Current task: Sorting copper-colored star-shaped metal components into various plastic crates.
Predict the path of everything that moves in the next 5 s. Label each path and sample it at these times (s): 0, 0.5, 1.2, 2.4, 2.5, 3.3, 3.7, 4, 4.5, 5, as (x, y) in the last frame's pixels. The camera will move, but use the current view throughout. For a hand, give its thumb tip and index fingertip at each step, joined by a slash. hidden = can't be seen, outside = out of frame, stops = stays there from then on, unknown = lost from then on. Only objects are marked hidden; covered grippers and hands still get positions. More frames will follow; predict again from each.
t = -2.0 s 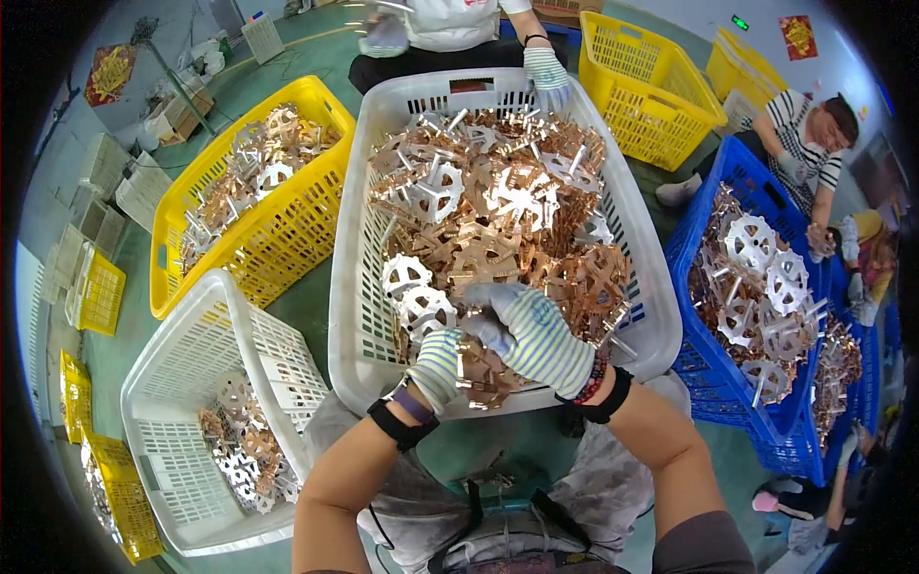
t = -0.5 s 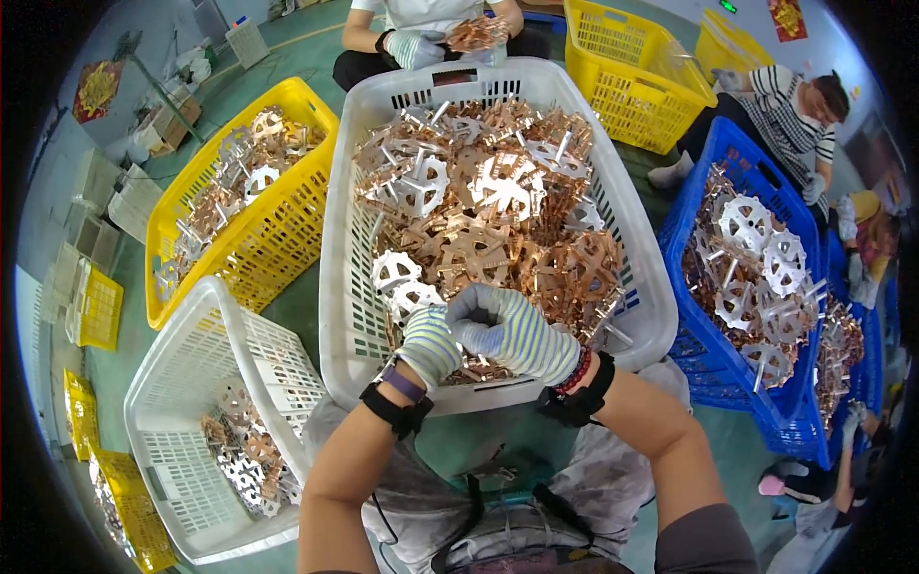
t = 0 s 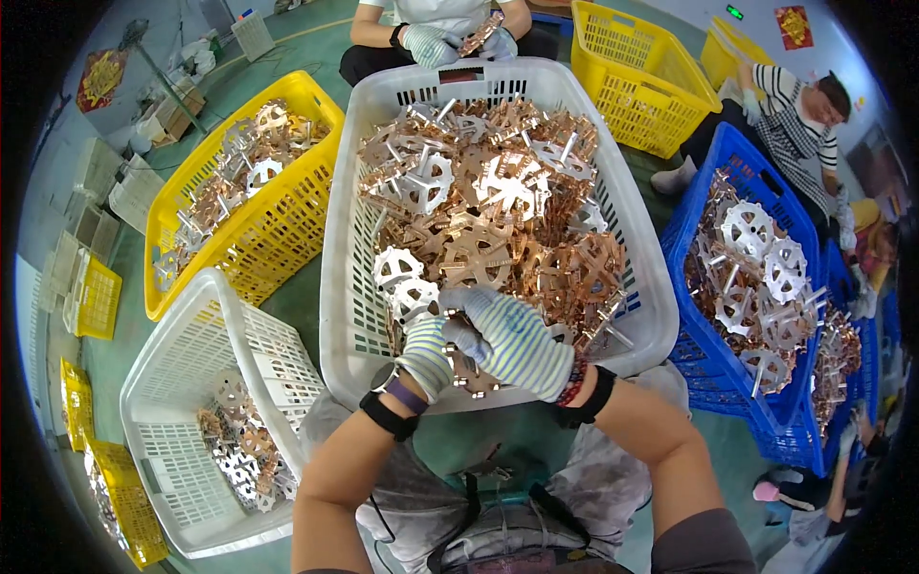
copper star-shaped metal plate: (471, 362) (479, 352) (447, 307) (472, 346) (477, 350) (481, 352) (430, 301) (267, 338) hidden hidden
left hand: (472, 355)/(473, 331) (471, 338)/(477, 320) (458, 323)/(462, 297) (459, 334)/(453, 328) (460, 334)/(454, 329) (471, 346)/(470, 327) (434, 307)/(442, 286) (260, 332)/(240, 281) (336, 275)/(352, 254) (394, 282)/(412, 281)
right hand: (454, 329)/(452, 298) (471, 306)/(462, 279) (492, 301)/(480, 295) (473, 303)/(467, 286) (468, 313)/(464, 296) (467, 315)/(464, 296) (507, 302)/(490, 295) (502, 295)/(502, 277) (417, 322)/(418, 310) (456, 276)/(455, 279)

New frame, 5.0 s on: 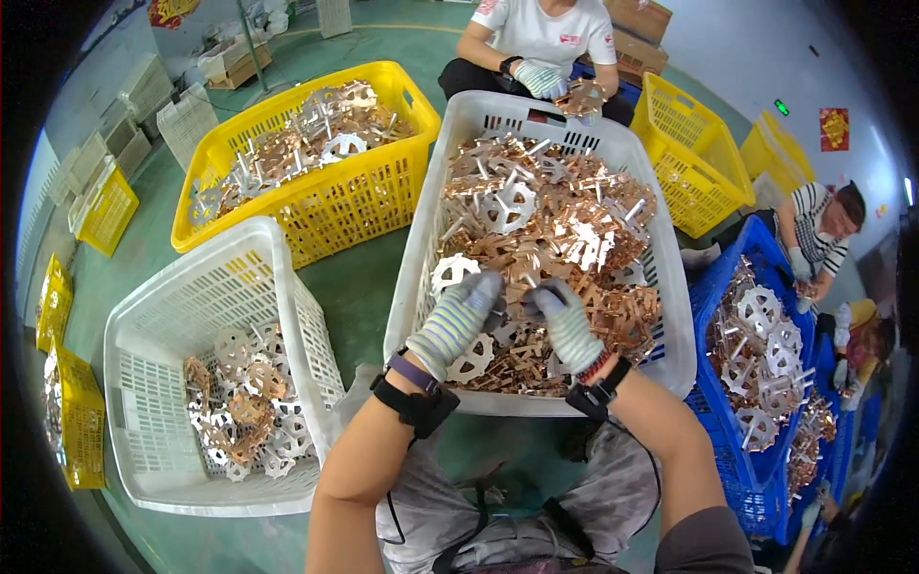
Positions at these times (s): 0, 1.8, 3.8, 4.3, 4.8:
copper star-shaped metal plate: (523, 284) (566, 466) (528, 369) (511, 315) (514, 369)
left hand: (495, 280)/(501, 286) (572, 413)/(607, 413) (526, 364)/(532, 360) (545, 350)/(551, 324) (525, 348)/(530, 344)
right hand: (534, 292)/(528, 295) (544, 287)/(557, 267) (551, 333)/(547, 310) (625, 289)/(619, 281) (538, 326)/(534, 312)

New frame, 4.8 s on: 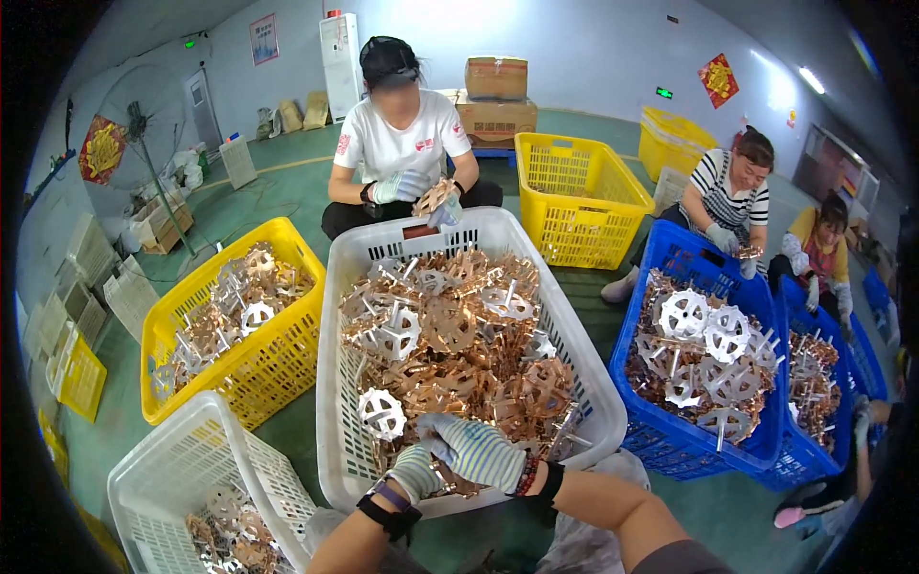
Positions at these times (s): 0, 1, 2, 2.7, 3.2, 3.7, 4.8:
copper star-shaped metal plate: (454, 471) (472, 447) (448, 464) (430, 415) (454, 440) (476, 461) (480, 452)
left hand: (457, 451)/(464, 445) (463, 465)/(468, 453) (439, 445)/(446, 434) (450, 438)/(454, 419) (457, 434)/(469, 424) (452, 441)/(473, 435) (472, 457)/(464, 447)
right hand: (434, 437)/(430, 426) (461, 405)/(456, 395) (423, 440)/(417, 422) (462, 407)/(456, 404) (432, 446)/(419, 430) (470, 392)/(461, 382) (456, 407)/(453, 394)

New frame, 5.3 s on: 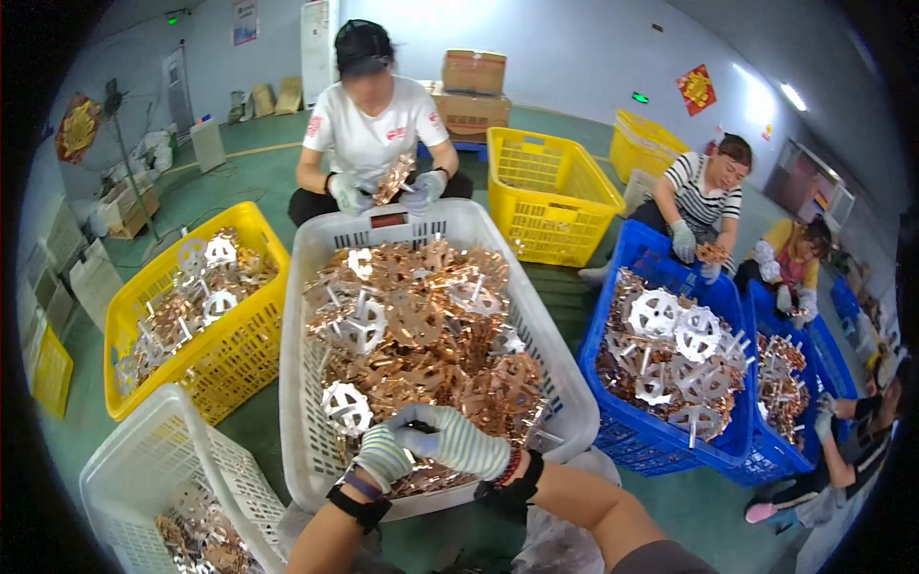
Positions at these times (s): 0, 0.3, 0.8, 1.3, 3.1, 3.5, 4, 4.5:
copper star-shaped metal plate: (428, 468) (394, 415) (436, 449) (432, 447) (131, 543) hidden hidden hidden
copper star-shaped metal plate: hidden hidden hidden hidden (408, 395) (405, 377) (397, 418) (396, 419)
left hand: (417, 442)/(421, 425) (386, 410)/(399, 408) (416, 459)/(410, 456) (419, 457)/(409, 454) (209, 434)/(204, 398) (328, 402)/(326, 383) (379, 403)/(410, 398) (424, 452)/(418, 404)
right hand: (400, 438)/(391, 430) (433, 399)/(420, 397) (422, 408)/(413, 401) (418, 405)/(412, 402) (436, 406)/(439, 382) (434, 367)/(431, 357) (435, 405)/(427, 382) (440, 395)/(431, 392)

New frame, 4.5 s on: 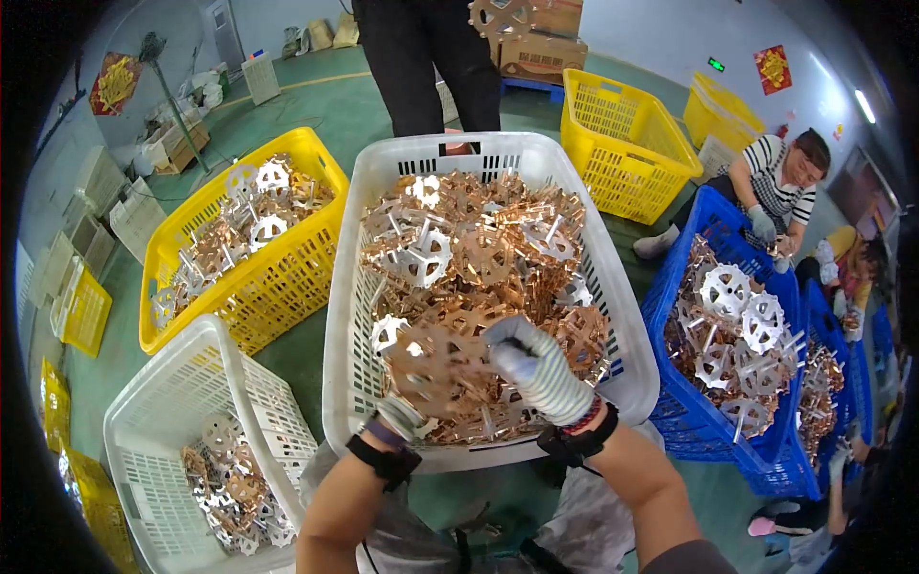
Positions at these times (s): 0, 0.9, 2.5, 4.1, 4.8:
copper star-shaped metal plate: (442, 367) (417, 366) (408, 382) (454, 397) (427, 365)
left hand: (466, 404)/(466, 352) (450, 380)/(447, 343) (433, 381)/(416, 344) (456, 379)/(462, 363) (427, 363)/(439, 343)
right hand: (497, 347)/(487, 342) (501, 351)/(487, 352) (463, 371)/(460, 360) (479, 353)/(472, 347) (504, 344)/(496, 343)

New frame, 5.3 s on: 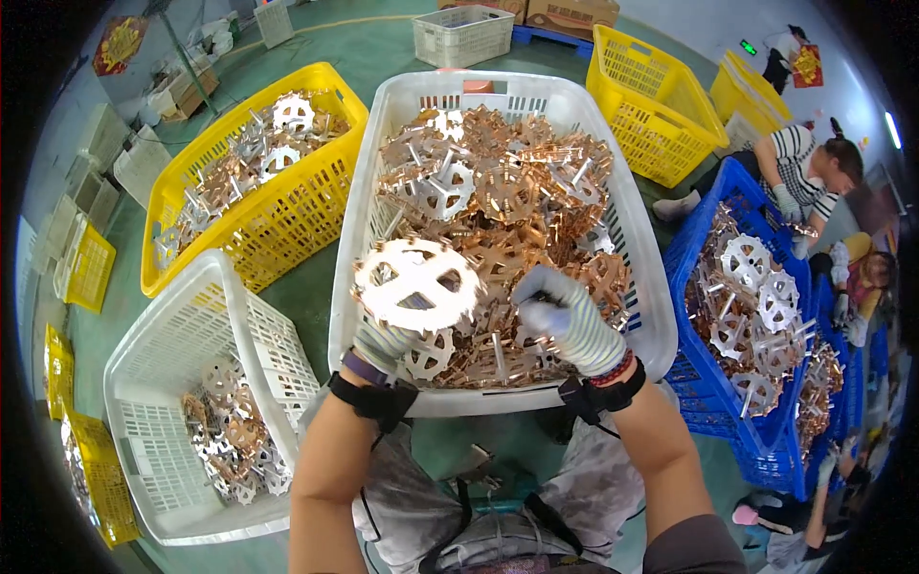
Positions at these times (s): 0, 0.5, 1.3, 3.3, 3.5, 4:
copper star-shaped metal plate: (416, 284) (144, 383) hidden hidden hidden hidden
left hand: (446, 296)/(447, 262) (148, 332)/(156, 277) (355, 300)/(366, 271) (376, 297)/(384, 273) (383, 293)/(391, 268) (395, 299)/(384, 272)
right hand: (526, 308)/(519, 305) (523, 302)/(526, 280) (482, 451)/(483, 439) (494, 442)/(484, 432) (483, 474)/(473, 466) (465, 489)/(463, 475)

